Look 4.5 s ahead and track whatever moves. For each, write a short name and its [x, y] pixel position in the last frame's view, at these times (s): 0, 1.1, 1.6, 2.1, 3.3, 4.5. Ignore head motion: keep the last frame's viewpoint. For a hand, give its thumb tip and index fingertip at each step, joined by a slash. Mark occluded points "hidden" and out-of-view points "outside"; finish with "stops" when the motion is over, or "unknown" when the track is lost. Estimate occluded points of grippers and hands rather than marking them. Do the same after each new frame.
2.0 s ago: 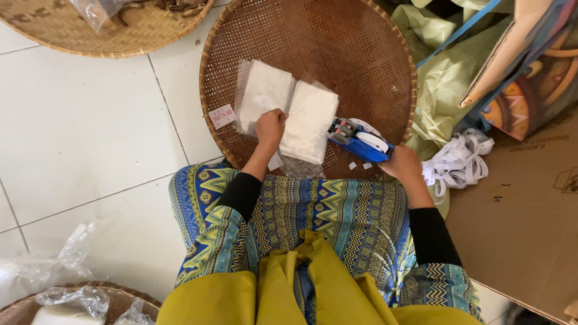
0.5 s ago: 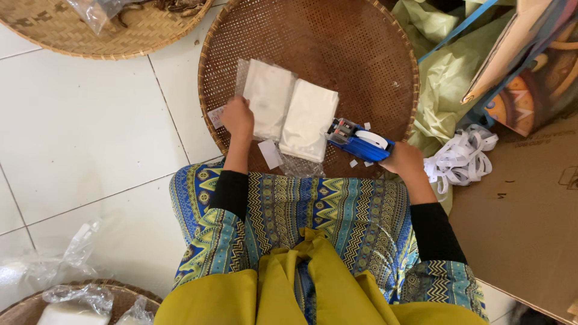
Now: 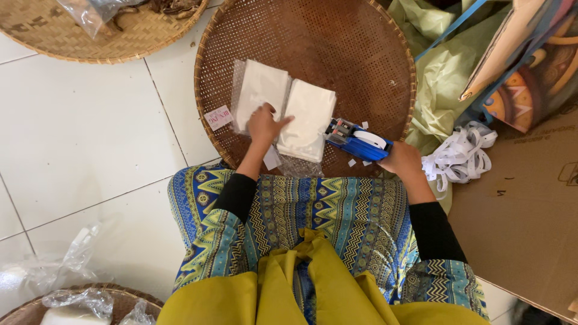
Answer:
blue price label gun: [359, 142] [330, 119] [364, 132] [358, 134] [336, 117] [360, 136]
clear plastic bag: [307, 120] [303, 123] [308, 118] [268, 99] [262, 98] hidden
clear plastic bag: hidden hidden hidden [306, 121] [305, 121] [263, 96]
left hand: [292, 120]/[272, 114] [286, 118]/[284, 118] [287, 115]/[284, 114] [250, 96]/[246, 100] [287, 118]/[280, 121] [263, 99]/[243, 91]
right hand: [378, 161]/[384, 150] [349, 139]/[355, 125] [390, 151]/[401, 141] [377, 155]/[387, 144] [353, 135]/[362, 123] [376, 155]/[387, 146]

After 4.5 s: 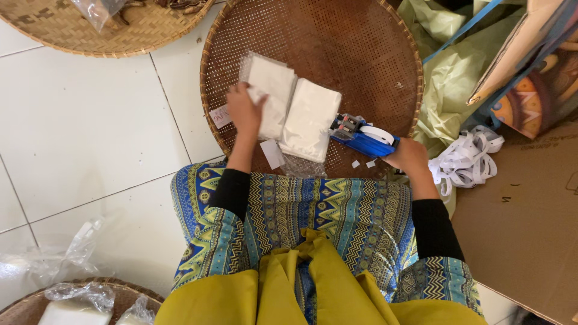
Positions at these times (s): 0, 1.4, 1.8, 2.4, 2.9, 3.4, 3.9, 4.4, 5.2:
blue price label gun: [364, 136] [364, 133] [364, 138] [364, 139] [363, 140] [362, 140] [359, 129] [352, 129] [362, 138]
clear plastic bag: [311, 120] [311, 118] [310, 118] [267, 95] [267, 94] [267, 94] [267, 94] [267, 94] hidden
clear plastic bag: hidden hidden hidden [310, 120] [310, 120] [309, 115] [311, 119] [312, 119] [276, 94]
left hand: [268, 96]/[248, 88] [291, 117]/[283, 118] [287, 112]/[284, 112] [249, 95]/[226, 83] [292, 118]/[283, 121] [293, 113]/[289, 112] [293, 117]/[289, 119] [295, 118]/[290, 120] [264, 99]/[259, 100]
right hand: [380, 156]/[391, 147] [380, 156]/[392, 145] [381, 160]/[393, 150] [380, 160]/[391, 151] [381, 162]/[391, 153] [379, 162]/[391, 153] [375, 153]/[385, 139] [370, 153]/[378, 139] [379, 159]/[391, 150]

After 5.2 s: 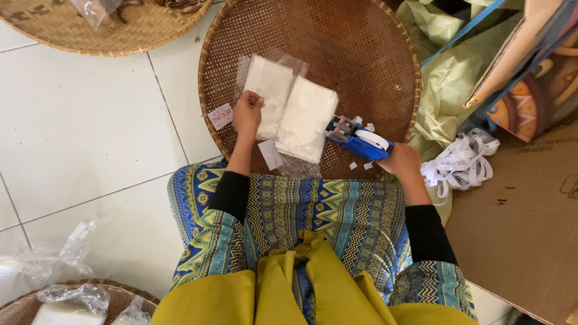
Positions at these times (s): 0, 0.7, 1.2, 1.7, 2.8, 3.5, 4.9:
blue price label gun: [359, 139] [359, 140] [360, 136] [332, 122] [356, 141] [358, 134] [354, 151]
clear plastic bag: [307, 120] [307, 120] [306, 118] [305, 119] [263, 95] [263, 91] hidden
clear plastic bag: hidden hidden hidden hidden [305, 119] [306, 117] [264, 94]
left hand: [262, 99]/[257, 100] [294, 125]/[277, 116] [286, 115]/[279, 118] [288, 115]/[280, 120] [245, 96]/[231, 90] [285, 119]/[277, 121] [245, 94]/[242, 95]
right hand: [376, 160]/[388, 152] [377, 162]/[386, 153] [374, 160]/[383, 146] [350, 144]/[360, 133] [374, 165]/[387, 156] [372, 161]/[380, 149] [373, 170]/[386, 167]

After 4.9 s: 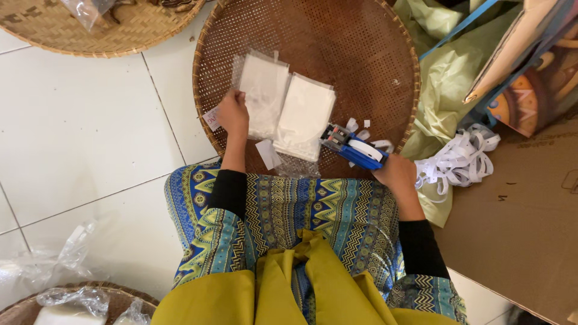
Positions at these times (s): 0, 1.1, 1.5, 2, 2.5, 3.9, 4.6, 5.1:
blue price label gun: [354, 148] [356, 146] [330, 122] [360, 133] [355, 141] [358, 131] [332, 115] [361, 137]
clear plastic bag: [304, 117] [304, 117] [305, 119] [308, 115] [303, 115] [262, 89] stops
left hand: [243, 93]/[240, 94] [280, 113]/[275, 115] [283, 117]/[277, 118] [285, 115]/[279, 116] [279, 109]/[273, 111] [282, 115]/[279, 118] stops
right hand: [373, 168]/[386, 164] [372, 168]/[379, 155] [348, 142]/[357, 132] [379, 158]/[394, 148] [375, 163]/[389, 154] [373, 156]/[383, 144] [352, 138]/[364, 128] [382, 162]/[389, 147]

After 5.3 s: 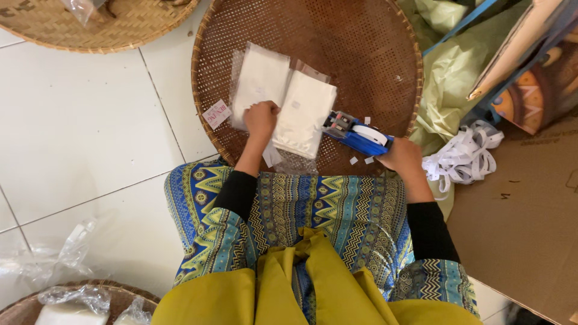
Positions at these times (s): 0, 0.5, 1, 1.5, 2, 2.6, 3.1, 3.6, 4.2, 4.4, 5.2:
blue price label gun: [359, 135] [357, 134] [356, 134] [356, 135] [355, 134] [355, 135] [356, 134] [356, 126] [330, 118] [351, 125] [354, 140]
clear plastic bag: [303, 110] [257, 89] [257, 84] [257, 84] [257, 87] [259, 86] [259, 86] [259, 86] [259, 86] [259, 86] hidden
clear plastic bag: hidden [304, 114] [304, 114] [304, 114] [304, 114] [304, 114] [303, 112] [304, 112] [305, 116] [307, 112] [258, 92]
left hand: [278, 109]/[276, 109] [229, 90]/[223, 85] [283, 115]/[273, 116] [286, 111]/[270, 99] [274, 101]/[261, 114] [289, 120]/[272, 114] [277, 106]/[273, 109] [282, 108]/[279, 110] [283, 109]/[282, 113] [284, 109]/[283, 114] [229, 85]/[228, 88]
right hand: [376, 156]/[385, 144] [374, 155]/[384, 145] [372, 156]/[381, 143] [374, 158]/[382, 144] [373, 156]/[383, 144] [373, 159]/[379, 144] [374, 157]/[382, 144] [371, 151]/[380, 139] [346, 140]/[357, 133] [370, 149]/[383, 140] [374, 161]/[384, 152]

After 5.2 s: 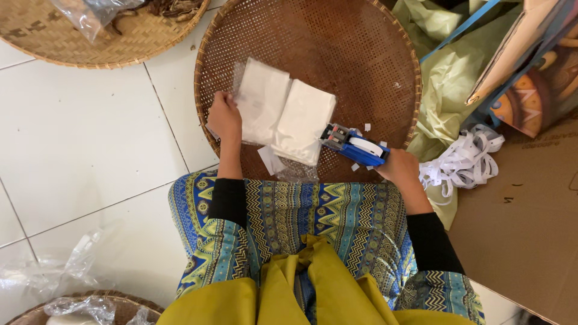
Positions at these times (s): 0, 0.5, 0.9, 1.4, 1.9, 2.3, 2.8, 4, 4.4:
blue price label gun: [355, 146] [355, 146] [355, 146] [357, 145] [357, 134] [332, 122] [364, 143] [359, 145] [359, 145]
clear plastic bag: [304, 122] [304, 122] [304, 122] [305, 118] [307, 120] [307, 121] [310, 120] [263, 99] [261, 97]
left hand: [230, 96]/[230, 99] [250, 100]/[236, 95] [285, 120]/[275, 122] [285, 115]/[277, 120] [287, 117]/[282, 119] [287, 117]/[283, 120] [291, 116]/[287, 118] [257, 101]/[240, 90] [291, 123]/[278, 124]
right hand: [375, 167]/[385, 158] [375, 167]/[386, 159] [374, 166]/[385, 158] [376, 166]/[387, 156] [371, 158]/[381, 146] [350, 145]/[361, 137] [387, 166]/[402, 157] [377, 171]/[391, 162] [377, 171]/[391, 161]

